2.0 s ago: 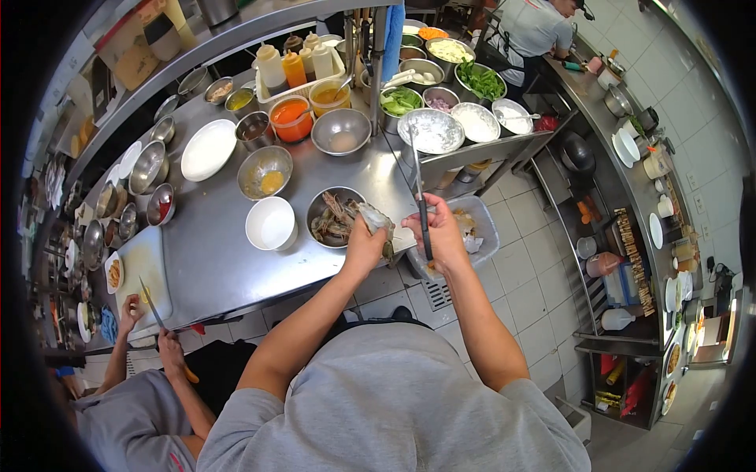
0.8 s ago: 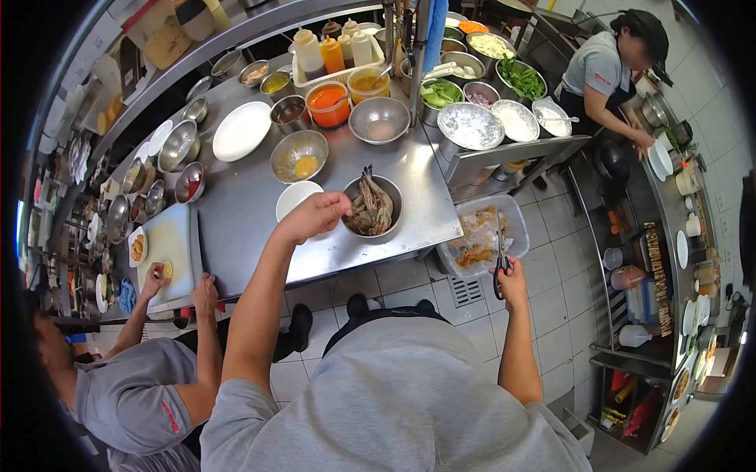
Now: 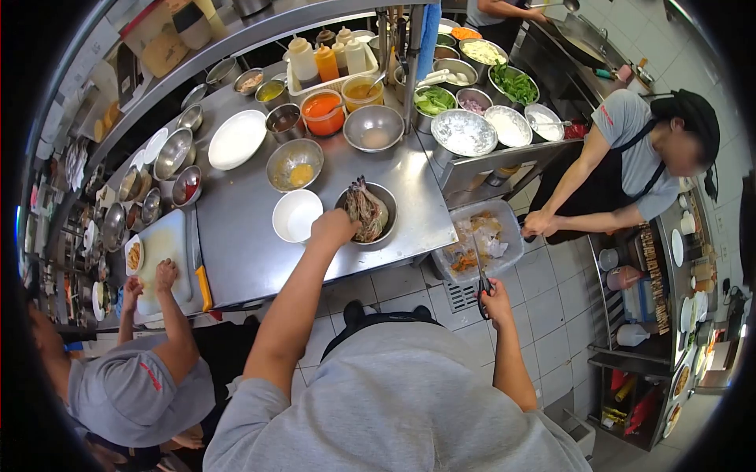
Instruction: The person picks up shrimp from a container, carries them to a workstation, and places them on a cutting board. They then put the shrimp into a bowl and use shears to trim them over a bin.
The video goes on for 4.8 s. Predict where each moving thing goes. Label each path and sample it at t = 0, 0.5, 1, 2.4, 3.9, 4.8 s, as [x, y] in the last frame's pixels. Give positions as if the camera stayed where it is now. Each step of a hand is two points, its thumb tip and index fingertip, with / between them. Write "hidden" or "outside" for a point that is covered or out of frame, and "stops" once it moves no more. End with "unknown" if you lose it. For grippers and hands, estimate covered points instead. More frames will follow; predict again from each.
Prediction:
black-handled kitchen shears: [482, 277] [468, 276] [478, 244] [516, 272] [506, 299] [502, 293]
raw grey shrimp: hidden [361, 209] [384, 173] [472, 241] [457, 241] [451, 240]
left hand: [357, 227]/[344, 227] [352, 216]/[348, 208] [392, 188]/[388, 181] [465, 248]/[466, 235] [450, 250]/[455, 238] [453, 251]/[460, 243]
right hand: [481, 294]/[487, 280] [464, 296]/[472, 279] [479, 281]/[492, 249] [514, 302]/[526, 270] [509, 322]/[501, 302] [515, 315]/[498, 303]

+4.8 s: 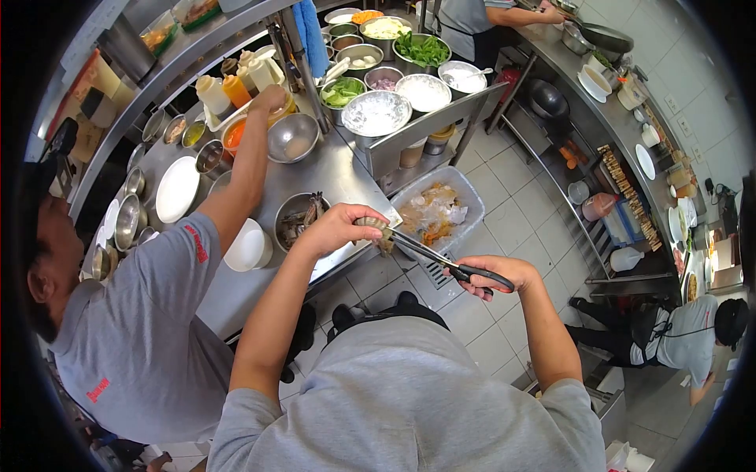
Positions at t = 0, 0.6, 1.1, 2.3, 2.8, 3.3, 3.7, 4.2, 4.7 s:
black-handled kitchen shears: [446, 263] [438, 260] [438, 256] [434, 261] [433, 257] [429, 259] [428, 249] [437, 242] [441, 233]
left hand: [380, 236]/[387, 225] [389, 237]/[398, 228] [380, 226]/[391, 210] [382, 234]/[394, 224] [379, 223]/[389, 218] [384, 240]/[391, 236] [383, 224]/[388, 218] [375, 216]/[380, 212] [388, 236]/[393, 236]
right hand: [465, 283]/[448, 274] [462, 278]/[439, 275] [459, 284]/[439, 271] [451, 288]/[435, 278] [469, 297]/[432, 272] [448, 293]/[432, 275] [440, 283]/[428, 268] [448, 283]/[441, 246] [456, 272]/[453, 226]

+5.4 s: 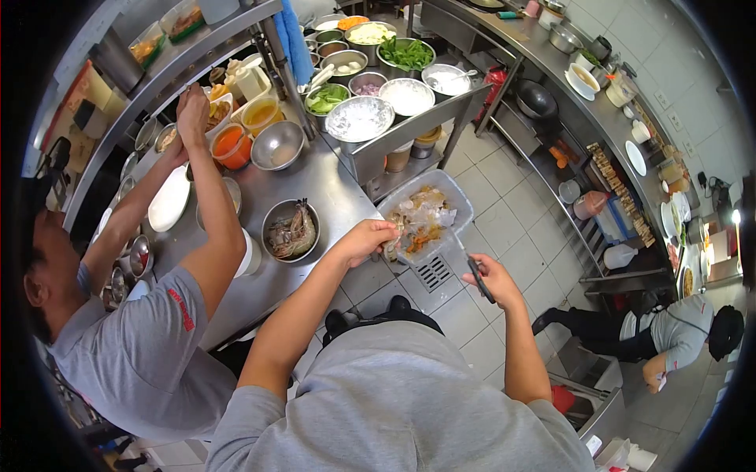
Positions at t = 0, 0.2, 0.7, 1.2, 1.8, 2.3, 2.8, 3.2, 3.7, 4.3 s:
black-handled kitchen shears: [471, 263] [467, 246] [393, 222] [390, 204] [372, 196] [349, 219] [382, 199] [427, 203] [394, 240] [358, 234]
raw grey shrimp: [392, 236] [380, 233] [379, 223] [371, 220] [347, 235] [356, 245] [356, 238] [344, 232] [352, 227] [318, 238]
left hand: [398, 232]/[404, 235] [381, 219]/[390, 219] [374, 211]/[383, 212] [372, 210]/[379, 213] [344, 217]/[356, 214] [347, 223]/[359, 221] [351, 222]/[359, 217] [337, 221]/[342, 212] [341, 219]/[342, 200] [313, 237]/[312, 227]
right hand: [459, 282]/[466, 262] [451, 263]/[458, 242] [382, 238]/[388, 212] [376, 224]/[383, 203] [360, 215]/[368, 197] [366, 233]/[360, 212] [377, 209]/[379, 187] [429, 224]/[433, 207] [385, 261]/[393, 236] [347, 254]/[351, 239]

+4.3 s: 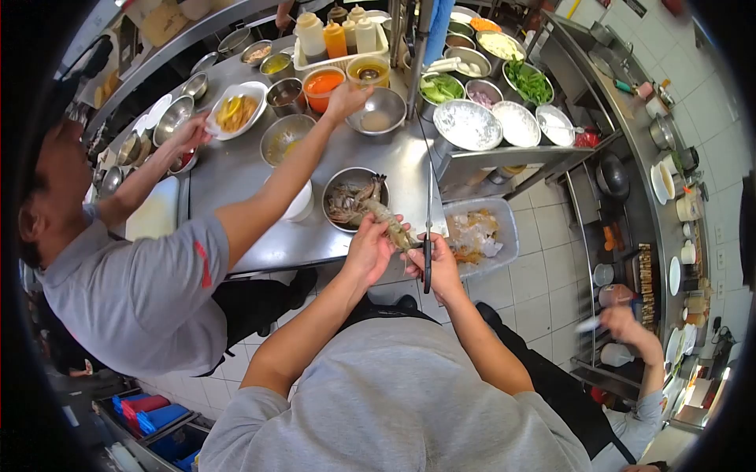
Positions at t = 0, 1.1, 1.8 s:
black-handled kitchen shears: [428, 237] [313, 66] hidden
raw grey shrimp: [389, 224] [340, 184] [322, 196]
left hand: [385, 221]/[386, 209] [356, 192]/[346, 176] [300, 220]/[306, 207]
right hand: [409, 252]/[418, 238] [350, 74]/[329, 50] [377, 41]/[383, 34]

